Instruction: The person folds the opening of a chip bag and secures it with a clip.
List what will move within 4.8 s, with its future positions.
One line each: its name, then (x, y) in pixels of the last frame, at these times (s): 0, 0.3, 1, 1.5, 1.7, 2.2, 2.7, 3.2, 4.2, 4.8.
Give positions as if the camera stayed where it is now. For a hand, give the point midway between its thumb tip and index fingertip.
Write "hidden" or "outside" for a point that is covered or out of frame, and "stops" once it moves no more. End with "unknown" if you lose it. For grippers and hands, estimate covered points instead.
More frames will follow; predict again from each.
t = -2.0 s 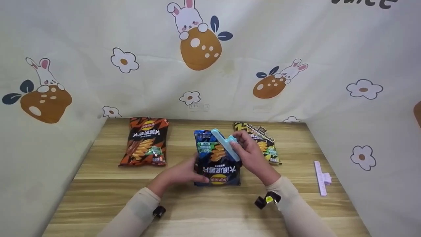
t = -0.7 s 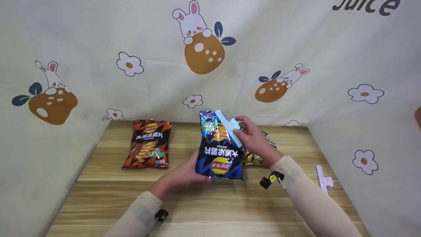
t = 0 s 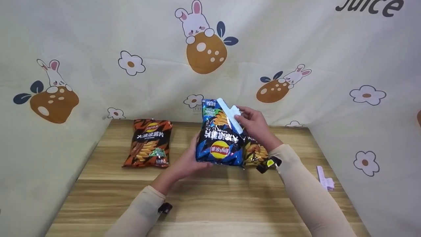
blue chip bag: (221, 135) (222, 128) (222, 124) (218, 132) (218, 136) (217, 143) stops
light blue bag clip: (230, 115) (232, 109) (232, 105) (227, 114) (225, 119) (223, 127) (223, 131) stops
left hand: (204, 148) (207, 142) (208, 137) (205, 145) (204, 150) (204, 156) (205, 159) (204, 159) (200, 152) (202, 162)
right hand: (232, 113) (232, 107) (233, 104) (227, 113) (225, 117) (223, 126) (223, 130) (222, 132) (229, 136) (238, 159)

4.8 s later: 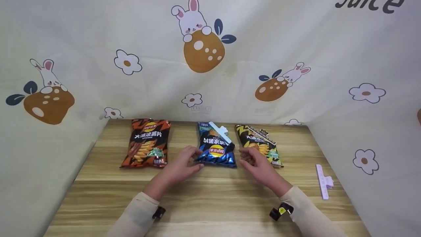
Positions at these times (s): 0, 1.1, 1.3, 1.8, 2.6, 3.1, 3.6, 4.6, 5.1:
orange and black chip bag: (147, 143) (147, 143) (147, 143) (147, 143) (149, 143) (148, 144) (150, 143) (162, 137) (181, 140)
left hand: (201, 161) (173, 151) (159, 142) (129, 131) (127, 134) (130, 134) (139, 133) (154, 129) (174, 131)
right hand: (236, 158) (230, 161) (216, 158) (175, 146) (166, 137) (161, 139) (158, 137) (169, 138) (189, 139)

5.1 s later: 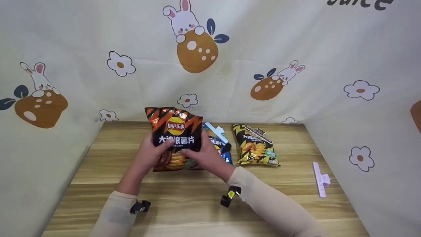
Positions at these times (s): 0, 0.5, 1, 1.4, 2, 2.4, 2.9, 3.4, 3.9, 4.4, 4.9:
orange and black chip bag: (176, 141) (195, 147) (207, 152) (215, 154) (219, 158) (218, 162) (218, 167) stops
left hand: (169, 133) (187, 143) (199, 148) (209, 152) (213, 157) (212, 162) (213, 165) (213, 163) (207, 154) (218, 152) (221, 153)
right hand: (184, 140) (203, 146) (214, 151) (222, 157) (225, 160) (223, 165) (224, 168) stops

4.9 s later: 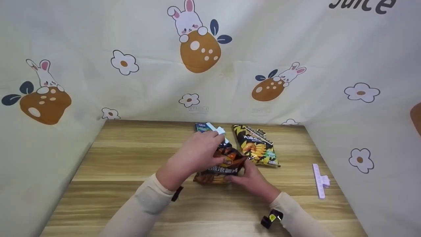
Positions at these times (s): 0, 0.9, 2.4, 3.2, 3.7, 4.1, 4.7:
right hand: (225, 168) (228, 167) (239, 160) (241, 159) (241, 158) (239, 158) (236, 161)

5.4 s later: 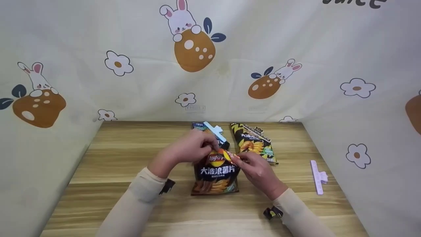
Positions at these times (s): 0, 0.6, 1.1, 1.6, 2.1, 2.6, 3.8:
right hand: (231, 162) (232, 162) (233, 162) (233, 164) (234, 164) (233, 163) (315, 179)

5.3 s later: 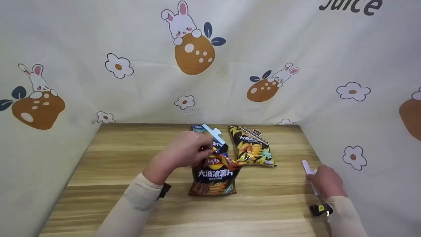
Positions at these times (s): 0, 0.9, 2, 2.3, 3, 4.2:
light purple bag clip: (311, 176) (304, 169) (288, 156) (282, 157) (254, 159) (233, 163)
right hand: (310, 180) (305, 166) (288, 157) (283, 157) (257, 160) (235, 164)

